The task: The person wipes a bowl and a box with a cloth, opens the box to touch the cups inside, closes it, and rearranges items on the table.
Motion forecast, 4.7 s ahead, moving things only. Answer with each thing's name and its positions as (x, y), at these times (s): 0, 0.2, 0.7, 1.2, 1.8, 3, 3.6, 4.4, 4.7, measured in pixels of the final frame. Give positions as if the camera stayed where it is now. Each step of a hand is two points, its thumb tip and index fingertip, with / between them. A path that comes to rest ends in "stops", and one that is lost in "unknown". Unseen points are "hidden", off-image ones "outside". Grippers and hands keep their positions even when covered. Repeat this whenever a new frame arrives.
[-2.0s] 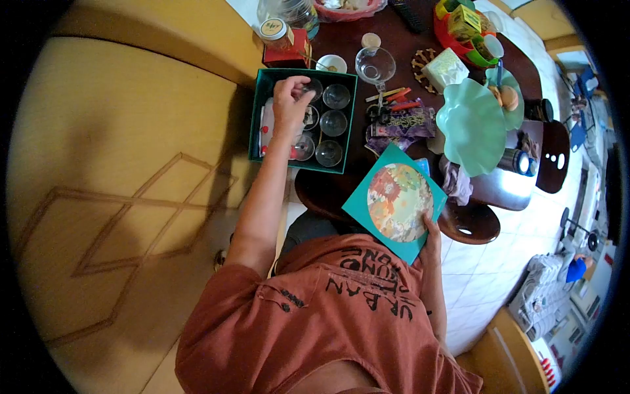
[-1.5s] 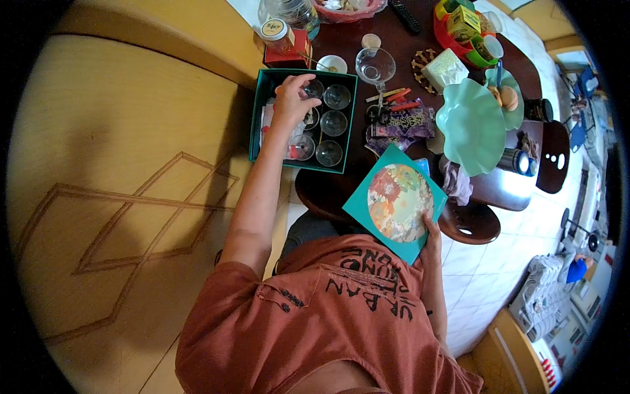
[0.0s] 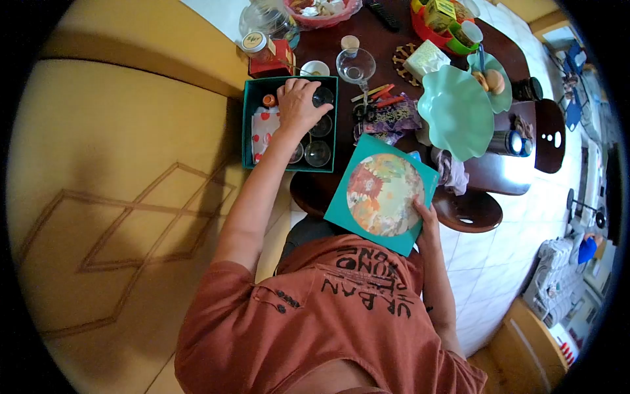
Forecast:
teal box lid with round floral picture: (383, 195) (382, 194) (381, 194) (380, 189) (290, 128) (274, 135) (251, 207) (275, 204) (310, 199)
left hand: (329, 107)/(319, 83) (327, 110)/(321, 86) (317, 116)/(329, 93) (317, 108)/(328, 91) (255, 127)/(242, 108) (232, 129)/(226, 121) (199, 136)/(210, 151) (216, 121)/(221, 135) (225, 143)/(248, 148)
right hand: (417, 200)/(413, 190) (416, 199)/(412, 189) (415, 197)/(411, 187) (416, 192)/(412, 183) (321, 117)/(334, 109) (309, 139)/(315, 100) (321, 241)/(305, 228) (347, 245)/(344, 239) (386, 247)/(395, 227)

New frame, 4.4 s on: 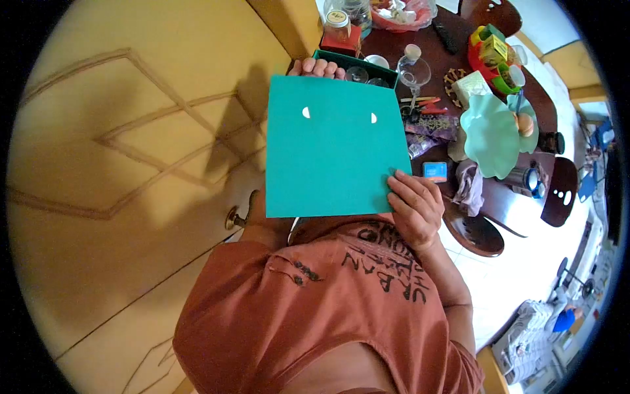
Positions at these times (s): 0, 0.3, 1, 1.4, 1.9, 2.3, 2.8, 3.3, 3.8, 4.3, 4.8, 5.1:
teal box lid with round floral picture: (337, 146) (377, 146) (340, 115) (341, 98) (346, 98) (345, 96) (346, 96) (347, 97) (346, 97) (345, 97) (346, 91) (355, 120)
left hand: (299, 63)/(303, 73) (298, 85)/(317, 97) (291, 124)/(299, 111) (300, 103)/(304, 93) (307, 98)/(298, 79) (307, 100)/(303, 78) (370, 111)/(381, 88) (312, 96)/(302, 87) (308, 100)/(300, 84) (300, 108)/(302, 86) (295, 103)/(299, 81) (288, 82)/(301, 79)
right hand: (392, 202)/(393, 193) (450, 185)/(460, 169) (404, 94)/(424, 74) (377, 124)/(390, 107) (376, 120)/(393, 110) (373, 120)/(392, 105) (373, 121)/(392, 103) (391, 130)/(389, 117) (370, 131)/(390, 114) (373, 133)/(389, 112) (375, 128)/(394, 103) (414, 114)/(405, 101)

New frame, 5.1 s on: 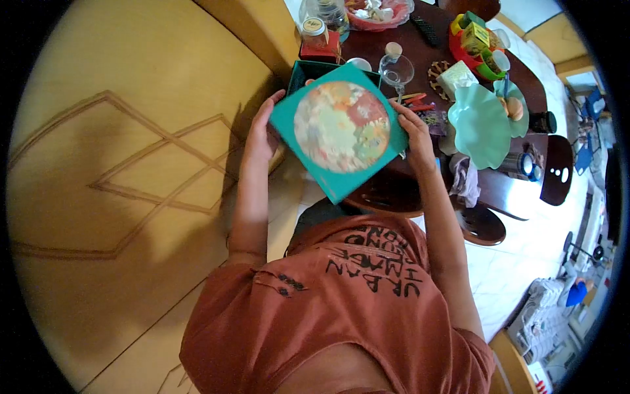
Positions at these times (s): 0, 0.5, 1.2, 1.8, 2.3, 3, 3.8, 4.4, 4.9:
teal box lid with round floral picture: (341, 129) (331, 124) (328, 106) (331, 106) (331, 106) (330, 107) (332, 107) (329, 100) (338, 103)
left hand: (269, 100)/(283, 93) (288, 116)/(291, 104) (290, 97)/(287, 82) (290, 88)/(288, 73) (284, 103)/(285, 95) (292, 112)/(286, 91) (290, 109)/(285, 92) (286, 107)/(286, 94) (292, 100)/(278, 86)
right hand: (400, 116)/(390, 103) (372, 120)/(385, 103) (363, 116)/(380, 101) (366, 120)/(381, 100) (371, 134)/(376, 116) (367, 137)/(379, 118) (353, 146)/(375, 125) (348, 147)/(368, 114) (371, 147)/(382, 120)

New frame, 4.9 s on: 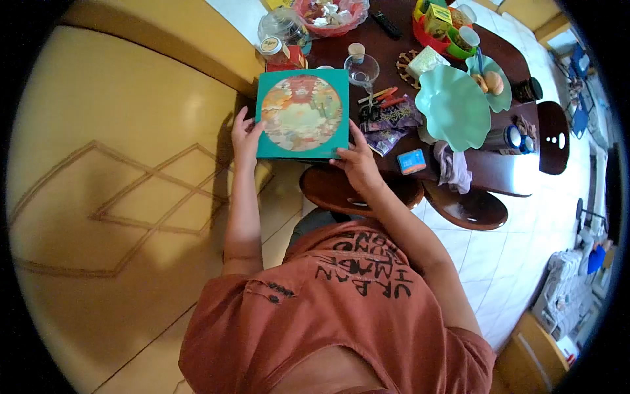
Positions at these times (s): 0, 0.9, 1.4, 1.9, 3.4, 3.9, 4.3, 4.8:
teal box lid with round floral picture: (302, 113) (347, 61) (348, 65) (349, 67) (358, 71) (359, 72) (356, 72) (354, 73)
left hand: (260, 119)/(248, 108) (310, 127)/(301, 105) (307, 126)/(301, 105) (332, 131)/(322, 111) (339, 93)/(337, 76) (311, 99)/(307, 82) (312, 92)/(311, 80) (305, 112)/(303, 95)
right hand: (339, 150)/(348, 121) (398, 114)/(401, 88) (398, 117)/(404, 90) (399, 119)/(405, 93) (405, 123)/(410, 98) stops

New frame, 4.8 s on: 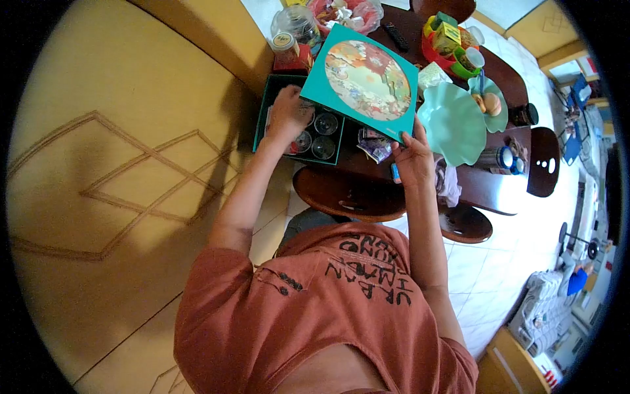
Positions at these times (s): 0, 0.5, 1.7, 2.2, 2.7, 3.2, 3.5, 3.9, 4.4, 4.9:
teal box lid with round floral picture: (365, 81) (358, 82) (356, 84) (351, 86) (353, 82) (352, 81) (309, 109) (302, 115) stops
left hand: (310, 112)/(311, 95) (305, 153)/(308, 130) (328, 157)/(320, 134) (329, 149)/(318, 124) (332, 132)/(324, 107) (325, 123)/(315, 108) (245, 114)/(259, 107) (264, 131)/(257, 116) (267, 137)/(258, 120) (338, 111)/(338, 85)
right hand: (405, 135)/(411, 112) (399, 131)/(405, 109) (397, 131)/(404, 109) (394, 130)/(397, 109) (394, 129)/(400, 106) (391, 128)/(398, 107) (342, 146)/(353, 122) (329, 153)/(345, 128) (333, 155)/(347, 125) (366, 154)/(367, 136)

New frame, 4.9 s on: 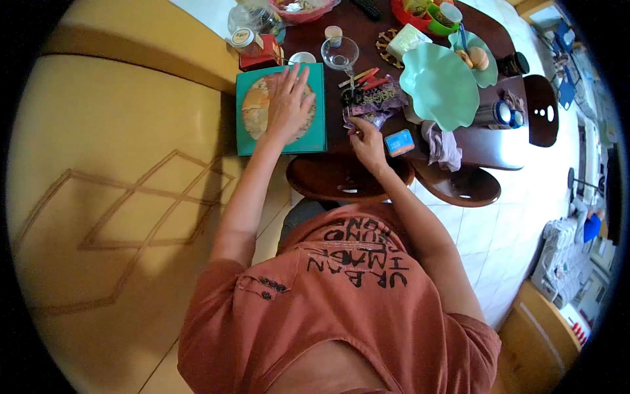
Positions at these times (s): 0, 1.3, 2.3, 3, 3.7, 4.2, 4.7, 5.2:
large mint-green scalloped bowl: (439, 86) (443, 80) (268, 100) stops
lilac wiping cloth: (442, 147) (442, 147) (442, 147) (449, 128) (453, 128) (451, 130) (465, 139) (469, 122)
purple snack packet: (376, 98) (376, 98) (376, 98) (376, 98) (381, 97) (373, 85) (380, 123) (408, 150)
left hand: (312, 96)/(306, 69) (308, 146)/(291, 120) (246, 139)/(230, 128) (380, 147)/(379, 123) (389, 113)/(390, 89) (373, 89)/(369, 85) (378, 107)/(396, 105) (398, 122)/(432, 124)
right hand: (353, 134)/(350, 115) (459, 116)/(452, 118) (301, 113)/(306, 117) (435, 143)/(435, 142) (439, 152)/(437, 149) (439, 140)/(446, 113) (465, 141)/(462, 120) (455, 125)/(461, 93)

